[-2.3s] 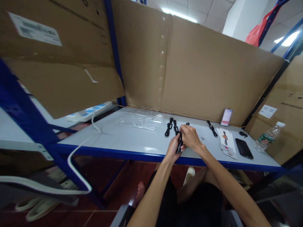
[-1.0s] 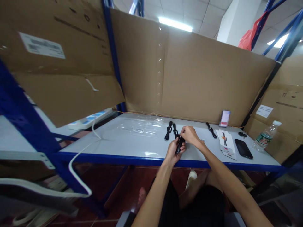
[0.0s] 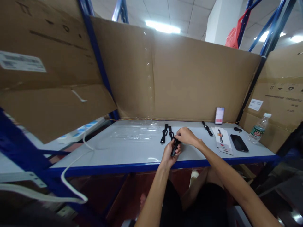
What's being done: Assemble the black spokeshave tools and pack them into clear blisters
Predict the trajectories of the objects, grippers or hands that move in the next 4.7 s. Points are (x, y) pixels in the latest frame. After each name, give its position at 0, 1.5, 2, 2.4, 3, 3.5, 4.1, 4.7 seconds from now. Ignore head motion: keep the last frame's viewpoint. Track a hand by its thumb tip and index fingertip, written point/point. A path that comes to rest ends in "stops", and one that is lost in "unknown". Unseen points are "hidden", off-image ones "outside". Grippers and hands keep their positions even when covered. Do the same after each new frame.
right hand: (177, 135)/(179, 140) (180, 137)/(175, 137) (180, 136)/(175, 137) (180, 136)/(175, 136) (178, 136)/(177, 136) (179, 136)/(173, 136) (179, 136)/(175, 135) (179, 136)/(174, 139)

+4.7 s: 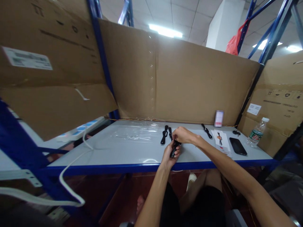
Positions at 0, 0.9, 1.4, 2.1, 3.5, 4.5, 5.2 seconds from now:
right hand: (179, 137)/(174, 141) (177, 135)/(179, 138) (176, 137)/(178, 139) (173, 135)/(177, 140) (174, 135)/(178, 140) (178, 136)/(176, 137) (179, 139)/(178, 138)

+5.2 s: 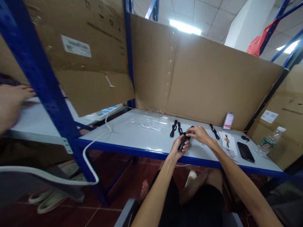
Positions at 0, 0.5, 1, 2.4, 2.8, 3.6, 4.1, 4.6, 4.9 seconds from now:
black spokeshave: (185, 138) (185, 136) (187, 136) (188, 136) (189, 136) (192, 140) (193, 143) (193, 140) (192, 138)
left hand: (185, 135)/(186, 137) (183, 130)/(183, 140) (185, 132)/(183, 141) (190, 135)/(188, 138) (190, 136)/(189, 138) (193, 136)/(194, 139) (196, 139)/(194, 143) (195, 138)/(195, 141) (191, 136)/(193, 138)
right hand: (187, 135)/(186, 133) (182, 137)/(185, 130) (183, 137)/(186, 130) (185, 140)/(187, 139) (186, 140)/(186, 139) (196, 135)/(192, 141) (196, 136)/(193, 143) (198, 135)/(194, 142) (197, 136)/(194, 141)

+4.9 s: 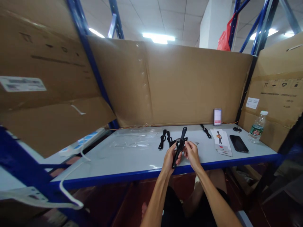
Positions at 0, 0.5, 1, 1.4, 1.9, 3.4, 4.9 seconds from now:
black spokeshave: (180, 145) (180, 145) (180, 145) (180, 145) (180, 145) (173, 140) (172, 139)
left hand: (178, 144)/(183, 144) (179, 145)/(182, 141) (180, 145)/(180, 141) (180, 145)/(180, 142) (179, 146)/(180, 142) (174, 142)/(175, 142) (175, 141)/(174, 143)
right hand: (185, 141)/(184, 147) (177, 148)/(179, 143) (177, 149)/(178, 148) (177, 149)/(178, 148) (177, 149)/(177, 147) (173, 156)/(177, 158) (175, 156)/(175, 159)

